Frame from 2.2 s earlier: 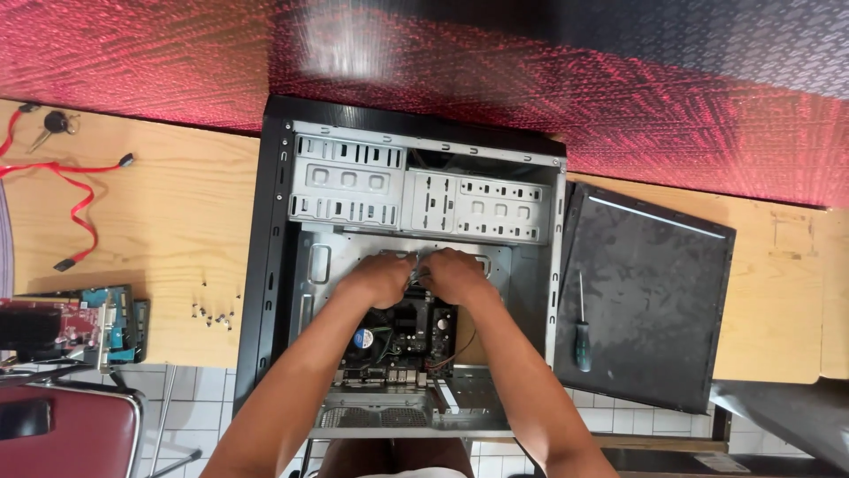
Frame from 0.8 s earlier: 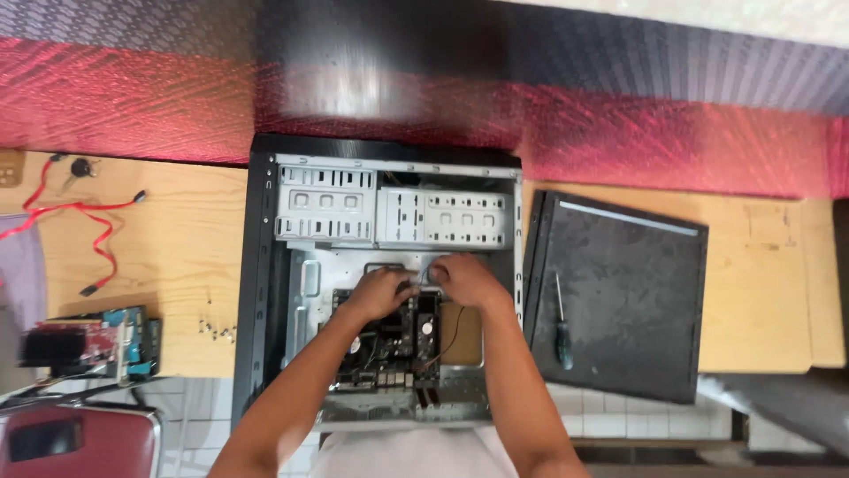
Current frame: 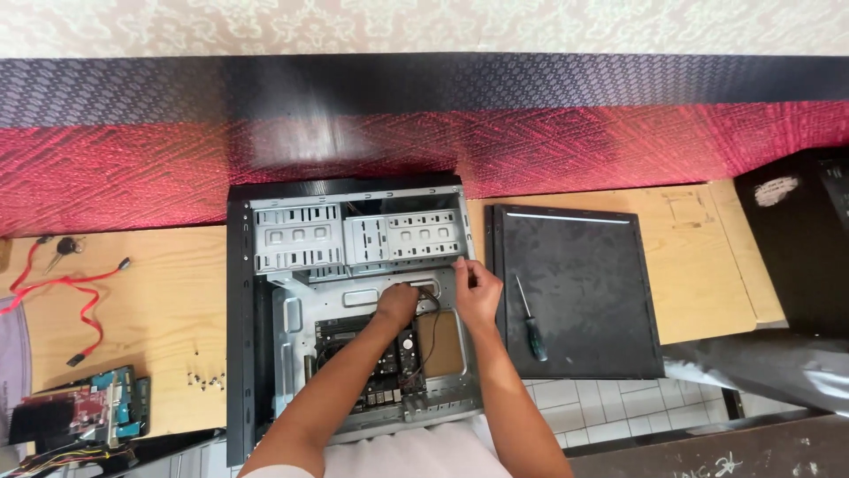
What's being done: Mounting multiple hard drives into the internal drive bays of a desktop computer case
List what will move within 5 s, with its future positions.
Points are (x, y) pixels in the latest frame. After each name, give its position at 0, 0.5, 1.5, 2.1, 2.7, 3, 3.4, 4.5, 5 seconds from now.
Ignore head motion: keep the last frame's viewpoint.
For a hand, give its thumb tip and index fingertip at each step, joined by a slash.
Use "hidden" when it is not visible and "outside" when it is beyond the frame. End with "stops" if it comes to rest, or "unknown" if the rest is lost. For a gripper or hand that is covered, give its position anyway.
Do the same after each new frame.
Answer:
bundle of thin case wires: (426, 293) (424, 294) (428, 291) (426, 289) (415, 292) (384, 303) (381, 307) (393, 306) (391, 302)
left hand: (408, 303)/(407, 305) (409, 301)/(409, 297) (410, 298)/(412, 297) (411, 304)/(413, 297) (399, 297)/(397, 290) (355, 315)/(354, 307) (373, 316)/(373, 315) (363, 317)/(366, 309) (364, 307)/(369, 305)
right hand: (462, 261)/(453, 268) (457, 261)/(449, 268) (454, 259)/(445, 268) (452, 260)/(444, 268) (451, 259)/(446, 272) (412, 286)/(412, 285) (390, 312)/(393, 311) (426, 308)/(425, 308) (419, 303)/(417, 305)

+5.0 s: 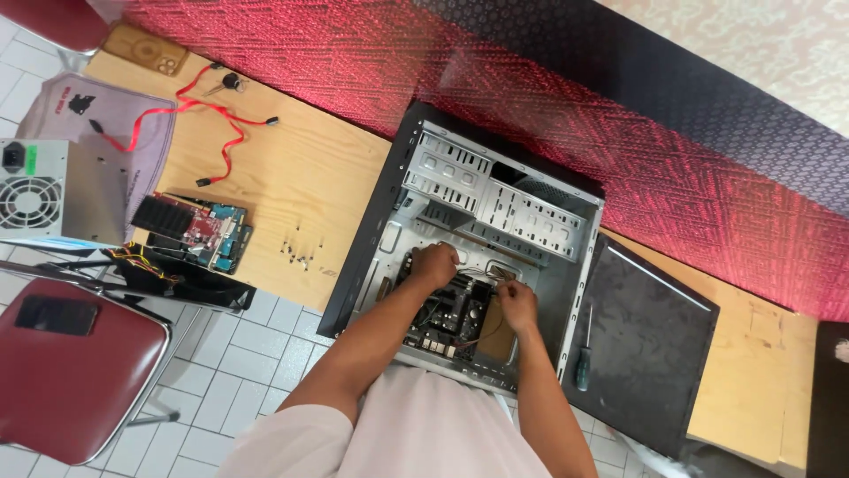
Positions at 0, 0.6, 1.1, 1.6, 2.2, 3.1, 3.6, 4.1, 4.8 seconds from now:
red graphics card with black heatsink: (178, 223) (178, 223) (178, 223) (177, 225) (187, 228) (183, 227) (231, 188) (292, 178) (311, 181)
silver hard drive with blue circuit board: (220, 222) (220, 222) (220, 222) (220, 222) (220, 222) (220, 222) (220, 222) (220, 222) (197, 236)
left hand: (454, 266)/(458, 266) (455, 271)/(462, 261) (438, 259)/(454, 251) (190, 219)/(145, 248) (215, 242)/(212, 253) (206, 239)/(203, 250) (245, 210)/(234, 213) (307, 187)/(300, 193) (247, 245)/(200, 231)
right hand: (503, 286)/(497, 287) (504, 287)/(501, 288) (501, 290)/(500, 291) (492, 290)/(487, 291) (492, 289)/(487, 292) (490, 289)/(486, 293) (491, 290)/(487, 295) (487, 292)/(484, 296) (479, 294)/(474, 295)

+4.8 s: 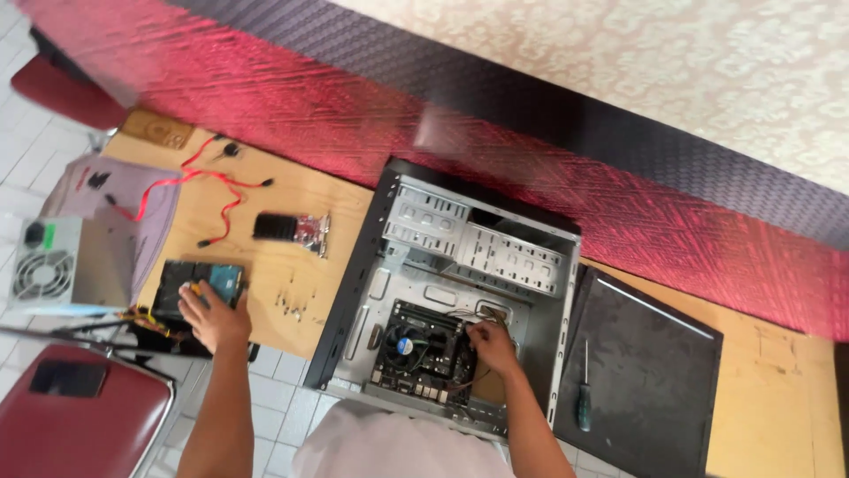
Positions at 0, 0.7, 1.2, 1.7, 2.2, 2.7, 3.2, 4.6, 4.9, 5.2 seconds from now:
silver hard drive with blue circuit board: (199, 289) (220, 282) (265, 254) (484, 289) (501, 311) (504, 322) (502, 306) (535, 325) (532, 319) (521, 317)
bundle of thin case wires: (464, 315) (474, 318) (468, 318) (492, 315) (495, 332) hidden hidden (476, 319) (476, 317) (470, 315)
left hand: (245, 295)/(202, 285) (216, 288)/(191, 286) (232, 272)/(230, 235) (444, 285)/(440, 280) (476, 326)/(471, 306) (466, 295)/(468, 315) (433, 267)/(457, 288) (479, 323)/(465, 314) (465, 327)/(459, 311) (448, 330)/(457, 304)
right hand: (470, 330)/(467, 332) (469, 327)/(468, 336) (471, 327)/(468, 332) (506, 305)/(483, 315) (524, 300)/(491, 300) (526, 301)/(496, 311) (513, 303)/(497, 306) (493, 328)/(499, 346) (499, 323)/(507, 343) (496, 315)/(500, 330)

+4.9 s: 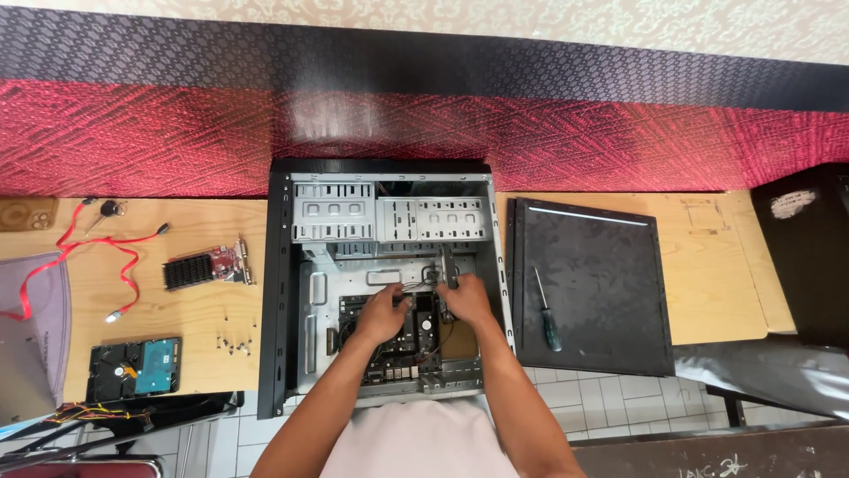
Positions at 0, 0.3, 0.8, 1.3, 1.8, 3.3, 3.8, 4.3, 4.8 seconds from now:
silver hard drive with blue circuit board: (447, 271) (440, 273) (436, 265) (434, 261) stops
left hand: (409, 299)/(401, 286) (394, 308)/(396, 280) (404, 307)/(402, 284) (406, 306)/(402, 284) (423, 307)/(419, 281) (423, 307)/(418, 288) stops
right hand: (441, 283)/(453, 299) (437, 277)/(445, 289) (429, 273)/(435, 289) (427, 260)/(436, 282) (428, 271)/(433, 280) (422, 271)/(437, 251) (417, 265)/(431, 276) (421, 275)/(440, 291) (425, 268)/(439, 285)

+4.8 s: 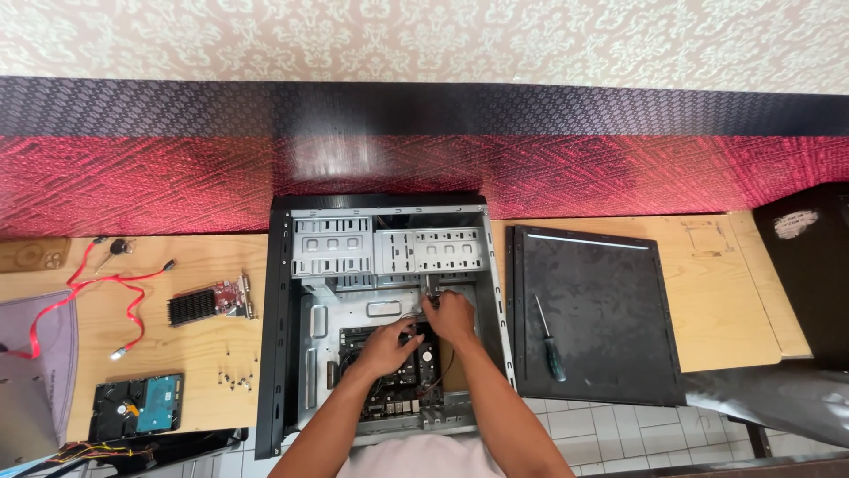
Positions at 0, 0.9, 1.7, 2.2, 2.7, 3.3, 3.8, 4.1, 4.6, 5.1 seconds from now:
right hand: (424, 299)/(438, 316) (419, 290)/(432, 293) (423, 298)/(432, 315) (425, 308)/(436, 320) (422, 295)/(432, 302) (418, 297)/(435, 283) (419, 295)/(431, 290) (418, 296)/(431, 286) (422, 299)/(425, 295) (424, 294)/(425, 285)

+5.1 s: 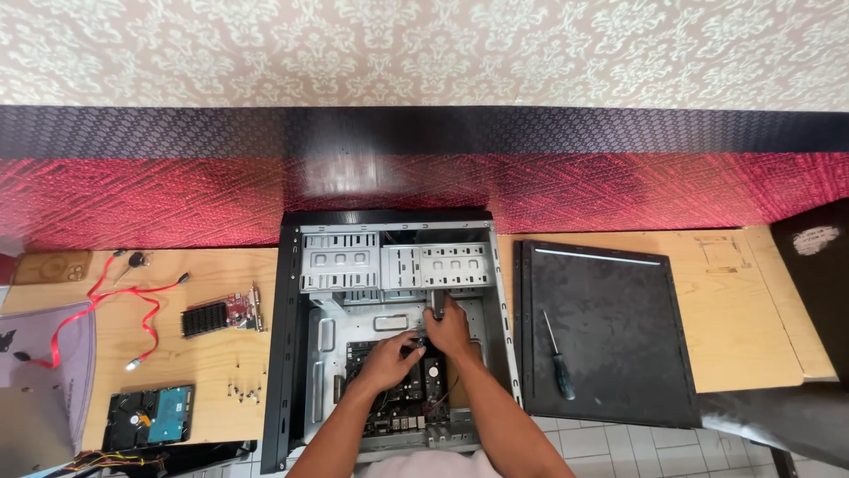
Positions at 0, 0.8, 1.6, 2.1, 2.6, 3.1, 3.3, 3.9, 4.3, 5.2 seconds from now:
silver hard drive with blue circuit board: (438, 304) (437, 306) (438, 304) (440, 308) (438, 305) (430, 288) (433, 295) (433, 305) stops
left hand: (422, 350)/(417, 331) (421, 349)/(417, 334) (422, 351)/(418, 336) (427, 335)/(417, 317) (444, 305)/(427, 291) (413, 318)/(422, 291) (401, 315)/(418, 293) (408, 328)/(412, 301) (413, 320)/(401, 296) (413, 311)/(408, 296)
right hand: (430, 309)/(431, 299) (429, 311)/(439, 298) (428, 307)/(436, 301) (431, 321)/(440, 310) (426, 316)/(436, 304) (407, 291)/(434, 293) (414, 292)/(442, 306) (430, 305)/(456, 320) (429, 302)/(455, 321) (428, 312)/(441, 331)

